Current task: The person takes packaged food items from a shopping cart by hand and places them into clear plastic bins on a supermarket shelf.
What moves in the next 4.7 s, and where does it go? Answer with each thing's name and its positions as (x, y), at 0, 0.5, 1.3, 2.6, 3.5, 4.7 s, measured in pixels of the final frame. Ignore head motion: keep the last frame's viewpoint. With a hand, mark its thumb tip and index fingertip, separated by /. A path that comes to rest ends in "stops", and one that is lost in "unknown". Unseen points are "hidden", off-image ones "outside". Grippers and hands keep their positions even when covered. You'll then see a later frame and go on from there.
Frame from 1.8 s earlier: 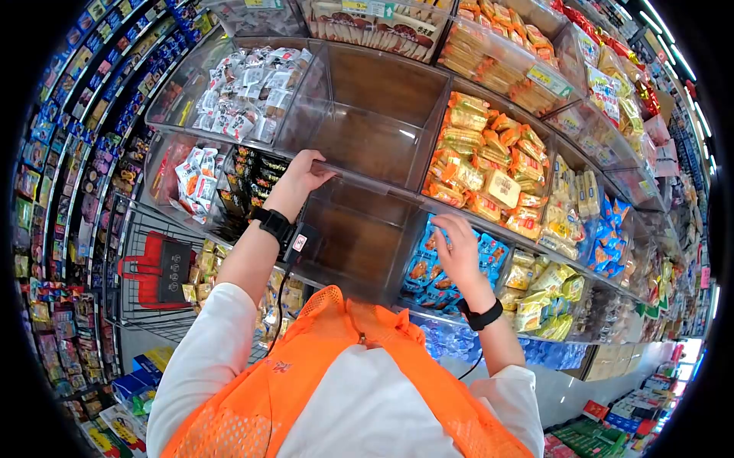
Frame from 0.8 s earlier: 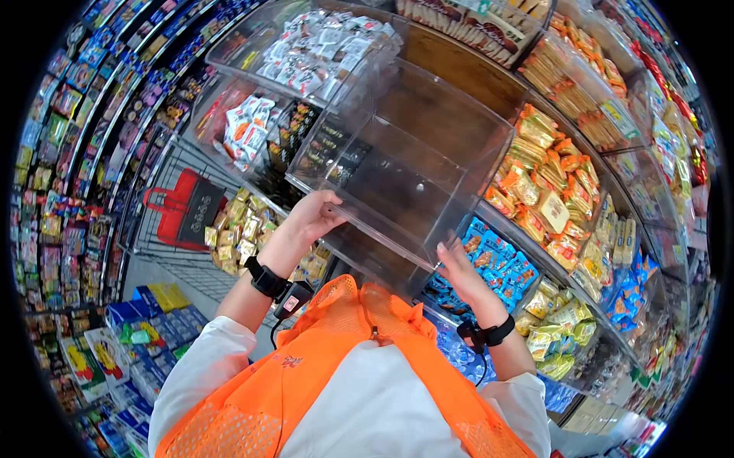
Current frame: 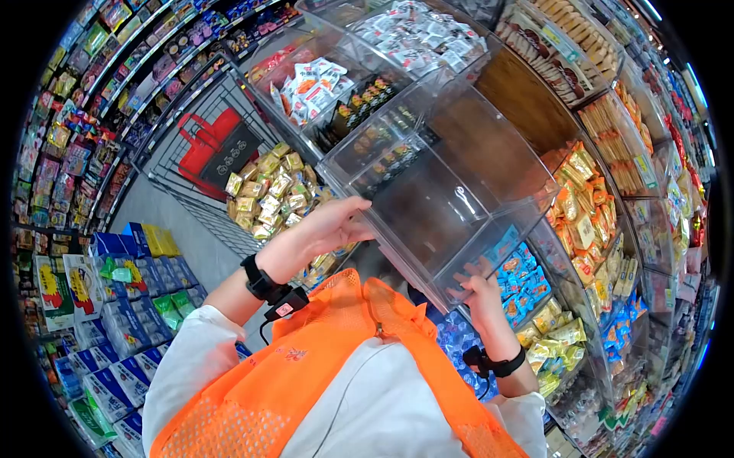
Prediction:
empty clear plastic bin: (438, 189) (279, 190) (263, 215) (295, 220) (239, 135) (239, 135)
left hand: (365, 201)/(371, 206) (161, 236)/(194, 234) (246, 270)/(241, 254) (240, 197)/(235, 186) (346, 192)/(351, 175) (323, 154)/(324, 153)
right hand: (466, 280)/(480, 254) (356, 263)/(365, 232) (294, 174)/(298, 173) (430, 212)/(426, 205) (474, 274)/(487, 258) (434, 131)/(438, 128)

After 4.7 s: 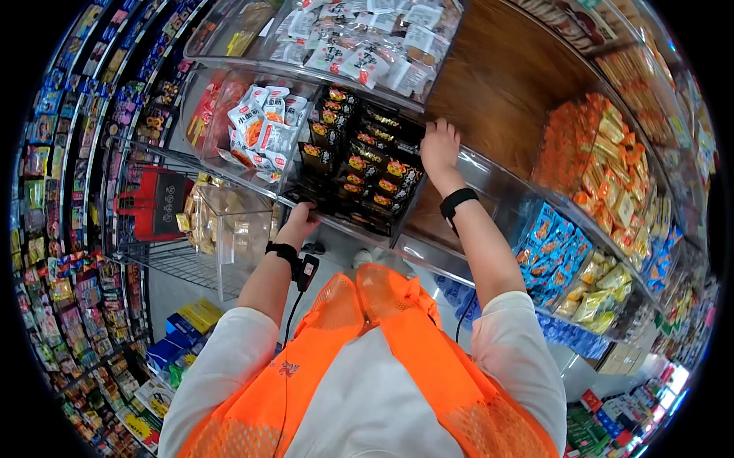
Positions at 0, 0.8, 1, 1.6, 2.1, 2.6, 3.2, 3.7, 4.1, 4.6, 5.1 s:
clear bin of black snack packets: (358, 163) (346, 181) (351, 179) (357, 180) (348, 190) (346, 194) (338, 212) (337, 217) (329, 235) (326, 235) (312, 251)
left hand: (312, 200)/(313, 197) (284, 208)/(285, 208) (285, 202)/(284, 202) (292, 203)/(288, 212) (283, 206)/(279, 207) (278, 207)/(278, 206) (277, 209)/(277, 200) (284, 207)/(275, 212) (274, 225)/(271, 228) (274, 213)/(271, 215) (252, 227)/(259, 224)
right hand: (430, 132)/(431, 124) (415, 173)/(415, 154) (410, 233)/(421, 229) (390, 254)/(393, 259) (385, 260)/(387, 263) (388, 256)/(392, 257) (382, 273)/(387, 273) (385, 262)/(388, 267) (379, 280)/(383, 281) (373, 277)/(380, 276) (367, 300)/(372, 301)

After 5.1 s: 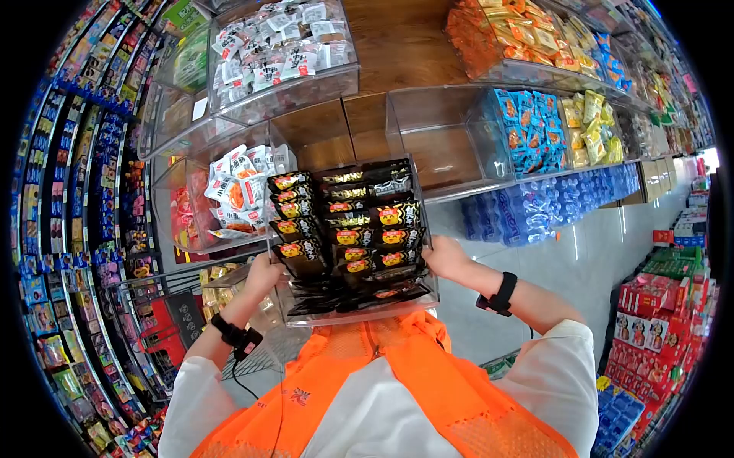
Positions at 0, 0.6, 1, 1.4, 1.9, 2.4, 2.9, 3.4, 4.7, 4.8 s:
clear bin of black snack packets: (350, 240) (360, 228) (463, 145) (474, 100) (463, 101) (452, 74) (441, 65) (437, 60) (424, 13) (422, 17)
left hand: (284, 263)/(289, 258) (253, 260)/(260, 249) (362, 176)/(367, 172) (388, 116)/(391, 117) (370, 123)/(369, 126) (373, 81)/(374, 82) (373, 76)/(373, 77) (392, 134)/(365, 99) (381, 57)/(398, 31) (381, 60)/(396, 36)
right hand: (426, 250)/(430, 250) (470, 254)/(473, 263) (555, 168)/(556, 177) (555, 128)/(556, 135) (544, 125)/(549, 135) (531, 86)/(535, 97) (519, 79)/(522, 86) (509, 66)/(510, 74) (491, 56)/(493, 49) (490, 58)/(492, 51)

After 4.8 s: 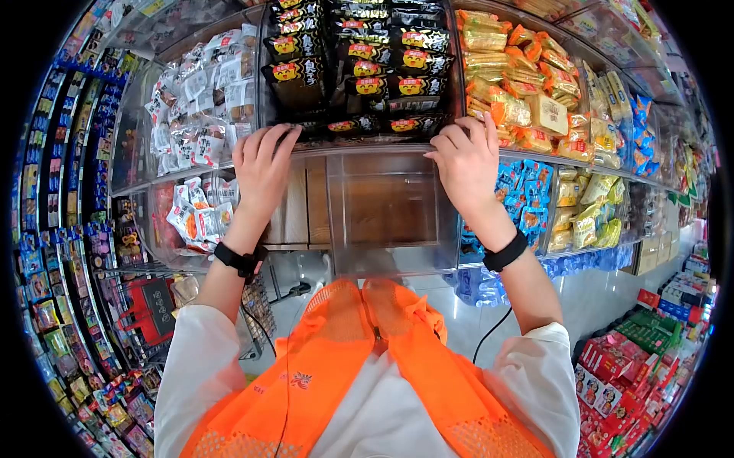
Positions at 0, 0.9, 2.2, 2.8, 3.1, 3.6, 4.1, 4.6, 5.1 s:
empty clear plastic bin: (224, 309) (224, 309) (200, 337) (194, 345) (191, 348) (241, 325) (252, 300) (258, 258) (260, 250)
clear bin of black snack packets: (358, 74) (336, 84) stops
left hand: (282, 154)/(297, 125) (346, 279)/(363, 257) (228, 369)/(224, 362) (230, 363)/(237, 359) (210, 364)/(201, 356) (202, 340)/(189, 323) (196, 301)/(187, 281) (214, 252)/(213, 239) (244, 300)/(242, 288)
right hand: (436, 152)/(441, 144) (412, 271)/(402, 244) (188, 305)/(192, 296) (201, 320)/(192, 311) (229, 342)/(218, 327) (337, 342)/(331, 315) (340, 338)/(341, 311) (324, 307)/(323, 285) (328, 290)/(329, 275)

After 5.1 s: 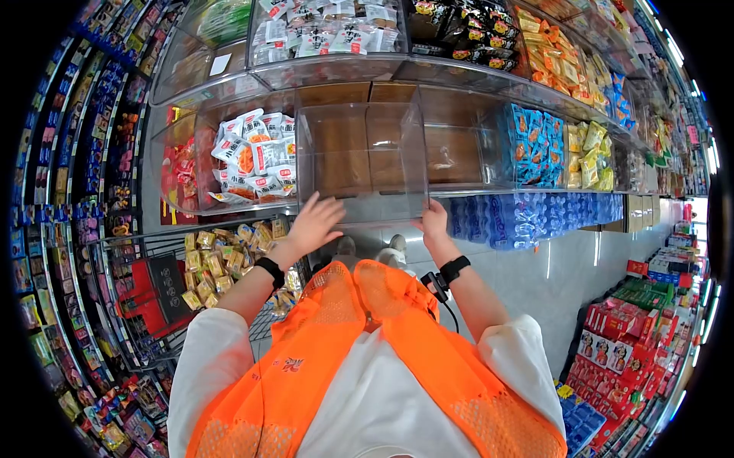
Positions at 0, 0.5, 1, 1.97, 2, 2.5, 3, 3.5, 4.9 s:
empty clear plastic bin: (362, 160) (362, 143) (357, 140) (345, 160) stops
wire shopping cart with red seat: (206, 281) (206, 281) (206, 281) (242, 285) (245, 285) (267, 282) (296, 280) (292, 290) (292, 290)
left hand: (338, 218)/(341, 201) (329, 199)/(338, 191) (318, 213)/(324, 195) (323, 283)/(319, 277) (324, 281)/(323, 277) (379, 276)/(372, 269) (268, 305)/(265, 303) (285, 309)/(283, 303) (271, 306)/(272, 296)
right hand: (422, 207)/(419, 194) (421, 197)/(429, 192) (412, 197)/(408, 188) (383, 211)/(370, 184) (383, 211)/(370, 183) (380, 213)/(373, 181) (397, 262)/(392, 244) (429, 273)/(422, 256) (293, 299)/(285, 284)

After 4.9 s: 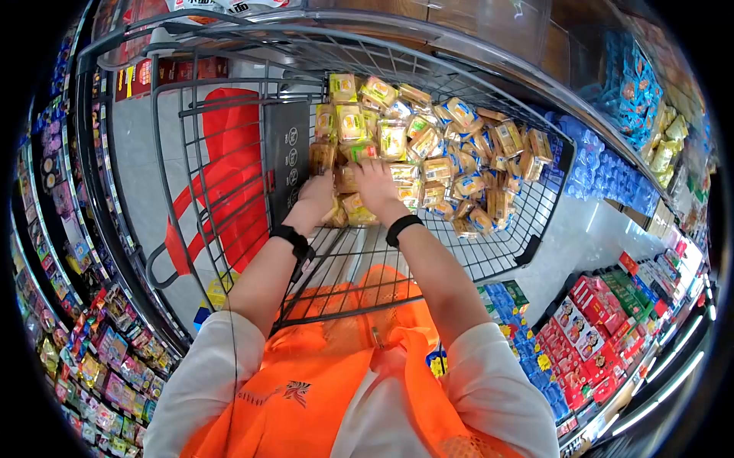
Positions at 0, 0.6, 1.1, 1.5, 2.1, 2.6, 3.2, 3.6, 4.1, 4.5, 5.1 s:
yellow wrapped cake packet: hidden (401, 108) outside (445, 7) (459, 20) stops
yellow wrapped cake packet: hidden (453, 124) (513, 125) (506, 128) (542, 104) outside outside stops
yellow wrapped cake packet: (392, 141) (392, 141) (392, 141) (392, 141) (392, 141) (392, 141) (392, 141) (392, 141) (397, 150) (456, 143) (409, 6)
left hand: (324, 193)/(327, 177) (381, 107)/(387, 106) outside outside outside outside (460, 123)/(470, 123) (382, 125)/(411, 114) (389, 137)/(414, 127) (456, 163)/(446, 124) outside
right hand: (363, 185)/(355, 161) (477, 123)/(441, 115) (532, 133)/(510, 118) (519, 141)/(510, 119) (549, 121)/(543, 100) (556, 40)/(559, 38) (552, 48)/(547, 49) (551, 49)/(546, 50) (556, 53)/(554, 53) (551, 49)/(549, 50) (551, 48)/(548, 49)

